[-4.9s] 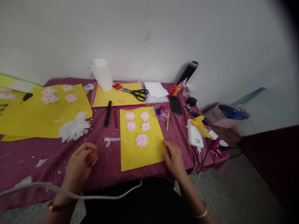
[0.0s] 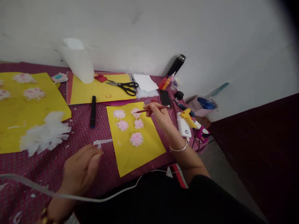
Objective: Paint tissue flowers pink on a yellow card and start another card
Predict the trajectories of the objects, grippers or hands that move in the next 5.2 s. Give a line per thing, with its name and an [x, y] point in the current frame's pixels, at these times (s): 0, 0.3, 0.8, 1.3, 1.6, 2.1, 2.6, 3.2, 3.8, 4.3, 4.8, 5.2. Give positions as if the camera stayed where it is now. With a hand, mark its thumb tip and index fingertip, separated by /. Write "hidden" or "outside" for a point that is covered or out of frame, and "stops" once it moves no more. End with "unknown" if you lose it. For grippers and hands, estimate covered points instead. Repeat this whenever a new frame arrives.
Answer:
red pencil: [149, 110] [147, 115] [144, 116] [141, 117] [140, 118] [140, 118] [137, 118] [144, 120] [145, 125] [142, 131] [146, 132] [149, 127]
right hand: [150, 104]/[145, 109] [147, 110]/[144, 116] [145, 114]/[141, 118] [139, 117]/[136, 118] [138, 118]/[134, 118] [139, 117]/[136, 118] [136, 118]/[133, 119] [142, 119]/[140, 123] [145, 123]/[142, 127] [140, 130]/[137, 132] [144, 130]/[142, 136] [152, 120]/[149, 126]

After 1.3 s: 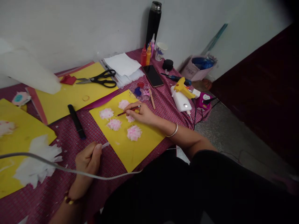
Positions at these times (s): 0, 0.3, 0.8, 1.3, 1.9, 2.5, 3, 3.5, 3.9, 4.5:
red pencil: [128, 111] [128, 112] [128, 111] [126, 113] [133, 113] [134, 119] [134, 125] [139, 125] [140, 118] [147, 103]
left hand: [100, 146]/[97, 159] [100, 146]/[99, 158] [104, 144]/[109, 144] [106, 144]/[111, 144] [115, 148]/[116, 143] [114, 149]/[115, 143] [114, 149]/[115, 142] [116, 148]/[116, 141] [114, 148]/[116, 142] [105, 148]/[115, 142]
right hand: [125, 112]/[123, 113] [124, 113]/[122, 114] [126, 111]/[124, 114] [123, 114]/[122, 115] [129, 112]/[130, 116] [133, 117]/[132, 122] [132, 126]/[130, 128] [135, 124]/[136, 130] [141, 110]/[140, 117] [150, 97]/[145, 103]

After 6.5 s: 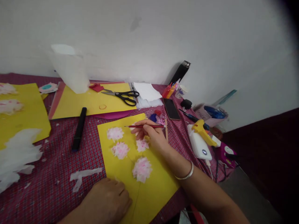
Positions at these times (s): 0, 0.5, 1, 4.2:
red pencil: [145, 126] [143, 132] stops
right hand: [142, 127]/[137, 128] [135, 136]/[134, 136] stops

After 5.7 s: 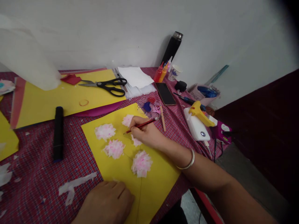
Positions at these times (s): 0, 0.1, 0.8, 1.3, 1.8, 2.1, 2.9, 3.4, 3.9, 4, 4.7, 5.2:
red pencil: [141, 126] [141, 126] [141, 126] [142, 128] [143, 127] [142, 127] [137, 131] [138, 129] [134, 131] [134, 131] [137, 129] [137, 128]
left hand: [122, 198]/[124, 206] [121, 197]/[124, 206] [121, 197]/[125, 205] [121, 197]/[125, 205] [121, 197]/[125, 205] [122, 196]/[125, 204] [127, 196]/[127, 205] [127, 194]/[127, 204] [125, 195]/[127, 204] [123, 196]/[126, 205] stops
right hand: [132, 131]/[133, 132] [132, 130]/[133, 132] [132, 129]/[133, 131] [133, 132]/[134, 135] [134, 131]/[133, 133] [133, 132]/[133, 134] [130, 134]/[130, 136] [132, 132]/[132, 134] [127, 134]/[128, 136] [126, 134]/[127, 137] [131, 132]/[132, 134] [131, 131]/[132, 133]

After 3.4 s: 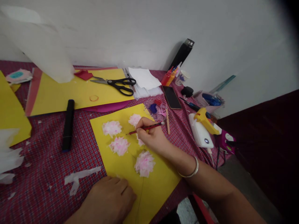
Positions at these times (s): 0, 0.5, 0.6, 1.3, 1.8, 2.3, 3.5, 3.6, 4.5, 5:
red pencil: [145, 129] [141, 130] [140, 130] [143, 128] [144, 127] [143, 129] [158, 133] stops
left hand: [128, 192]/[127, 201] [125, 192]/[127, 202] [124, 193]/[126, 203] [122, 194]/[126, 203] [122, 193]/[126, 202] [123, 192]/[126, 203] [134, 193]/[125, 202] [133, 193]/[124, 201] [134, 191]/[125, 200] [133, 191]/[125, 200]
right hand: [138, 131]/[138, 133] [134, 133]/[134, 135] [133, 133]/[134, 135] [138, 131]/[138, 133] [138, 130]/[139, 132] [137, 132]/[138, 134] [152, 135]/[151, 136] [151, 137]/[151, 139] [152, 135]/[153, 138] [150, 137]/[150, 139]

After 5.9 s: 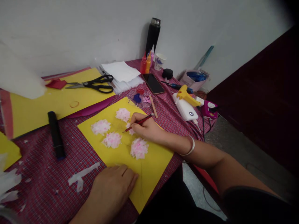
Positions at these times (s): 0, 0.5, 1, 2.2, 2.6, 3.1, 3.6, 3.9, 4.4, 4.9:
red pencil: [138, 123] [139, 122] [141, 127] [140, 129] [139, 128] [140, 127] [140, 130] stops
right hand: [133, 127]/[134, 128] [134, 125]/[134, 127] [136, 129]/[136, 131] [135, 134]/[137, 136] [134, 133]/[135, 134] [135, 132]/[136, 134] [135, 134]/[137, 136] [135, 134]/[137, 136] [136, 135]/[138, 137] [137, 137]/[140, 137]

